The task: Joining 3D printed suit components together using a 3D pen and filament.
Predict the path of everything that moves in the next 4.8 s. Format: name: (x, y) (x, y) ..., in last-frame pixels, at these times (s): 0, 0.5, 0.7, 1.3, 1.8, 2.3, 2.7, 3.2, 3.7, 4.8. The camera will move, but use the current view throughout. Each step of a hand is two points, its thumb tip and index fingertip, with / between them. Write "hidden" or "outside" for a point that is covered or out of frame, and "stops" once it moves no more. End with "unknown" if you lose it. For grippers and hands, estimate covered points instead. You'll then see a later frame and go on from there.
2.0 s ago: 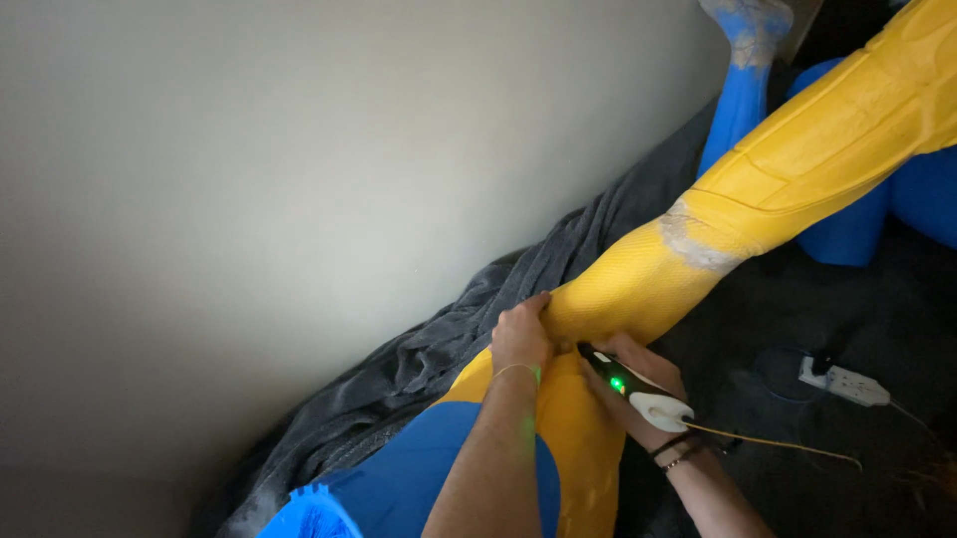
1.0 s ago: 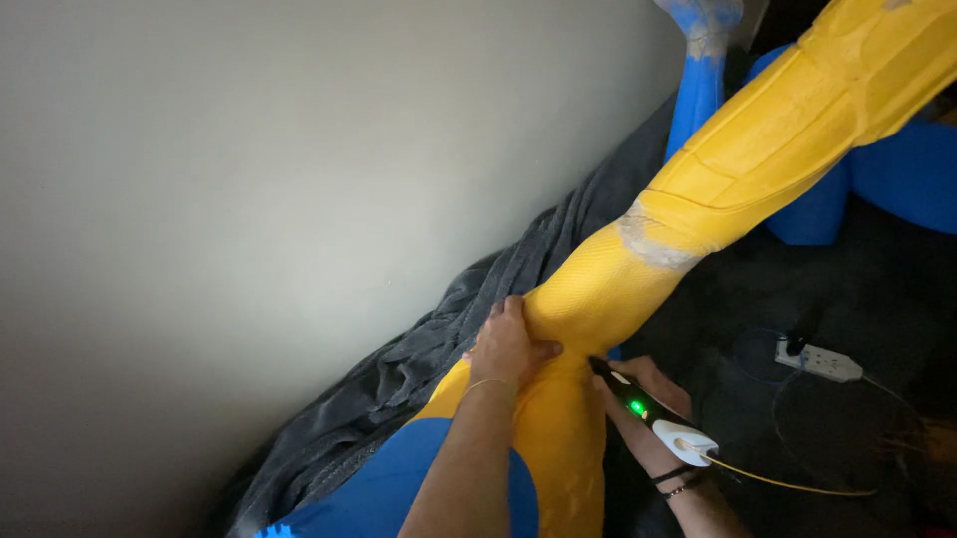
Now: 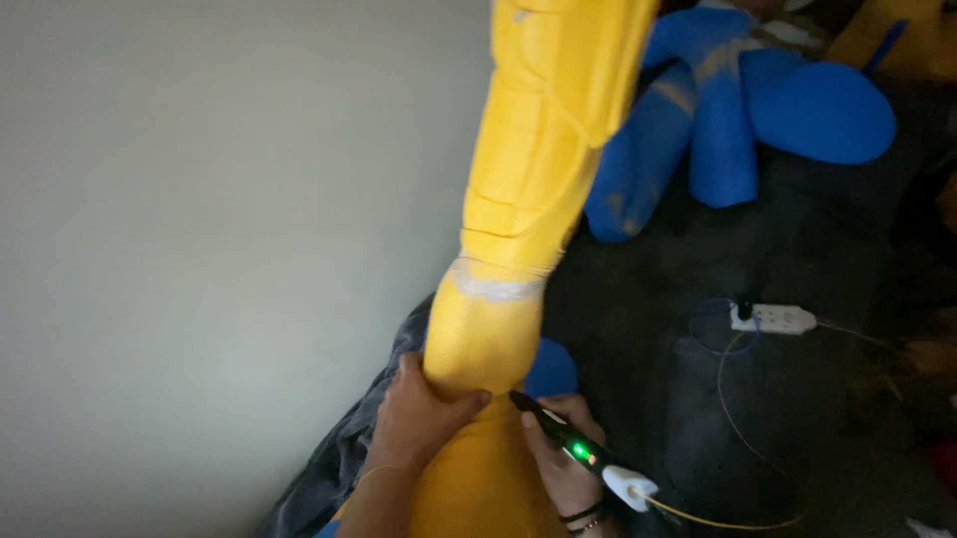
black and white 3D pen: (583, 451) (594, 431) (595, 433) (586, 450) (577, 456) (585, 451) (592, 437) (576, 462) (580, 459) (597, 418)
yellow 3D printed suit leg: (490, 306) (464, 312) (459, 313) (460, 316) stops
left hand: (484, 397)/(423, 363) (472, 397)/(420, 377) (472, 396)/(420, 375) (470, 400)/(419, 378) (471, 399)/(418, 375) (470, 400)/(418, 379) stops
right hand: (529, 417)/(544, 406) (539, 403)/(552, 396) (539, 405)/(552, 400) (529, 415)/(546, 409) (518, 423)/(537, 413) (527, 417)/(544, 411) (537, 406)/(552, 401) (519, 422)/(540, 413) (523, 420)/(541, 413) (539, 401)/(549, 392)

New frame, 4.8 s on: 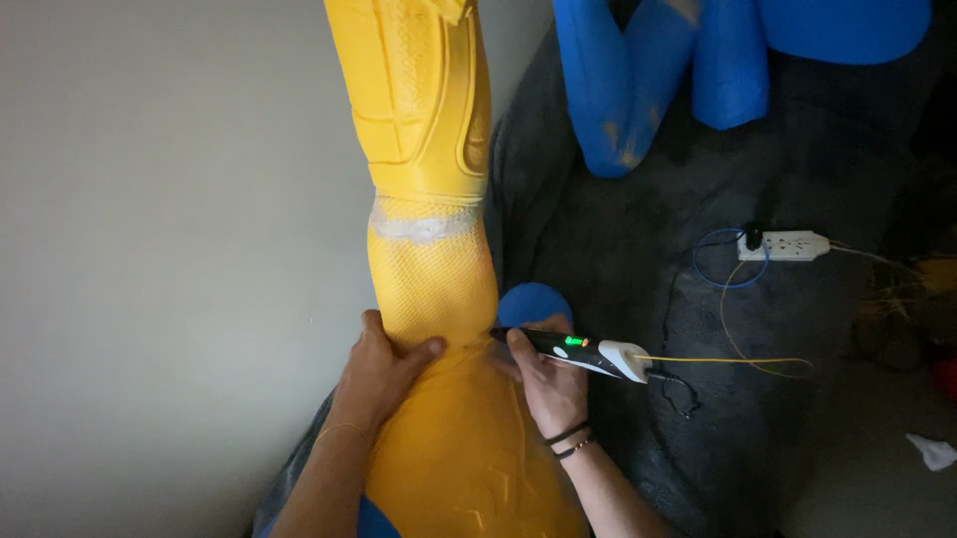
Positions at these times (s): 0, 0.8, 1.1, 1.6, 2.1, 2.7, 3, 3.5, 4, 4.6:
black and white 3D pen: (574, 350) (578, 351) (572, 356) (562, 371) (572, 362) (569, 370) (559, 380) (573, 369) (575, 369) (567, 380)
right hand: (513, 337)/(524, 327) (517, 332)/(521, 324) (514, 336)/(526, 330) (499, 352)/(512, 348) (513, 343)/(525, 336) (511, 347)/(521, 341) (497, 355)/(513, 354) (515, 348)/(527, 340) (516, 345)/(522, 337) (508, 356)/(519, 347)

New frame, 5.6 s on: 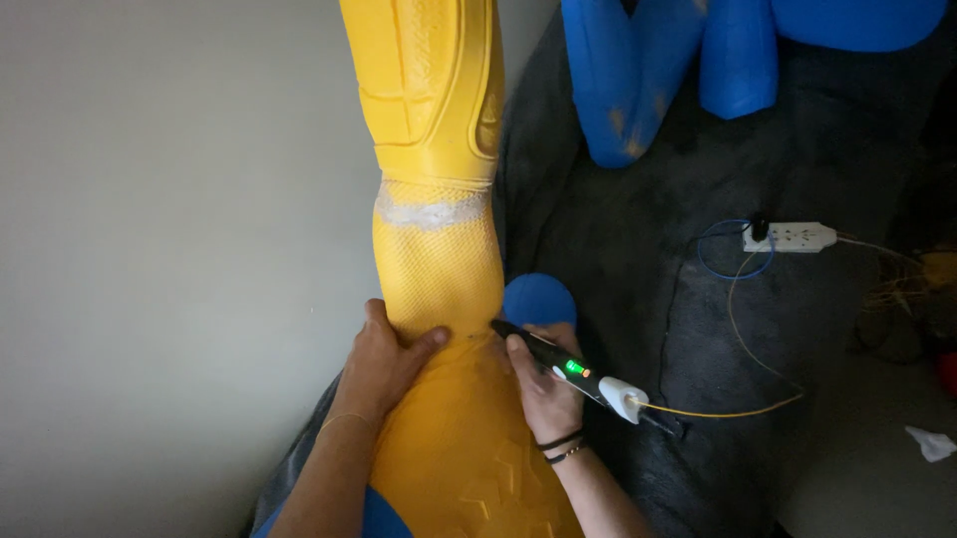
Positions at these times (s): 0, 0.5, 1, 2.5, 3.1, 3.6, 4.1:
black and white 3D pen: (571, 371) (570, 372) (573, 371) (542, 394) (545, 395) stops
right hand: (513, 342)/(525, 338) (512, 346)/(526, 338) (517, 340)/(532, 334) (484, 359)/(504, 346) stops

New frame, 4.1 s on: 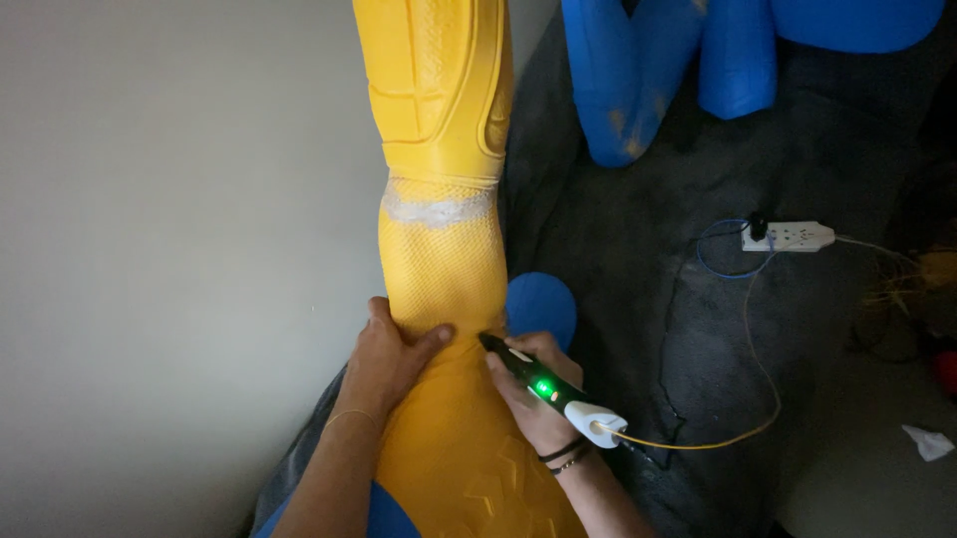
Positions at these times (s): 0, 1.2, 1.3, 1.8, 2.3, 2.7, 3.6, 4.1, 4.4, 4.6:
black and white 3D pen: (552, 390) (544, 393) (542, 391) (557, 389) (558, 376) (545, 389) (561, 372) (568, 366) (565, 368) (558, 375)
yellow 3D printed suit leg: (441, 247) (439, 245) (438, 245) (439, 248) (425, 246) (431, 246) (420, 247) stops
left hand: (450, 330)/(394, 315) (450, 330)/(394, 314) (451, 331)/(395, 314) (472, 339)/(353, 256) (472, 333)/(356, 263) (454, 333)/(377, 264) (470, 333)/(372, 274) (467, 344)/(379, 273) stops
right hand: (490, 356)/(512, 347) (483, 360)/(504, 347) (483, 362)/(504, 347) (499, 355)/(517, 346) (501, 344)/(521, 342) (487, 354)/(508, 344) (502, 342)/(519, 339) (510, 336)/(526, 331) (506, 341)/(524, 336) (498, 348)/(514, 344)

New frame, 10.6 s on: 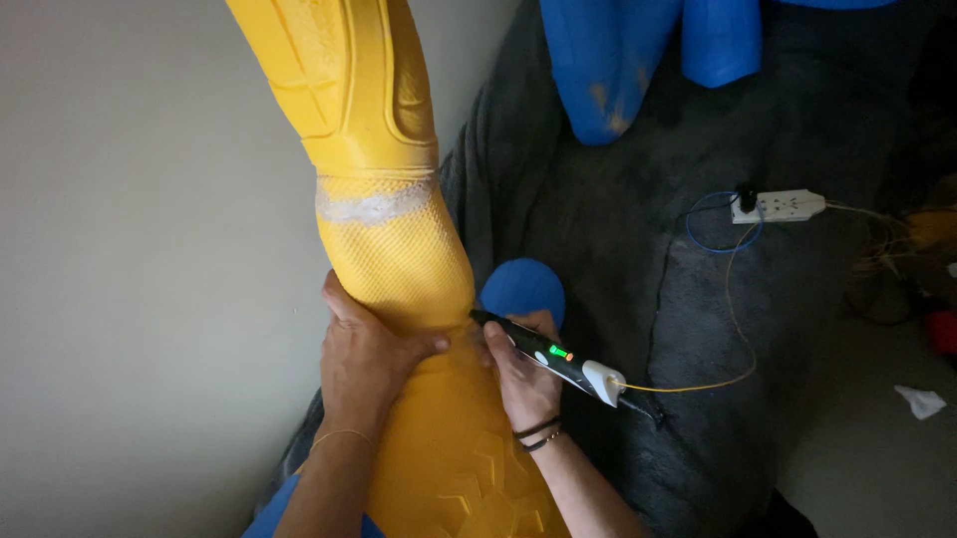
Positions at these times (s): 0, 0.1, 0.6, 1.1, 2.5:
black and white 3D pen: (550, 356) (550, 357) (546, 360) (553, 353) (581, 318)
right hand: (490, 330)/(505, 331) (489, 331)/(505, 331) (481, 339)/(501, 336) (493, 327)/(509, 328) (526, 302)/(532, 300)

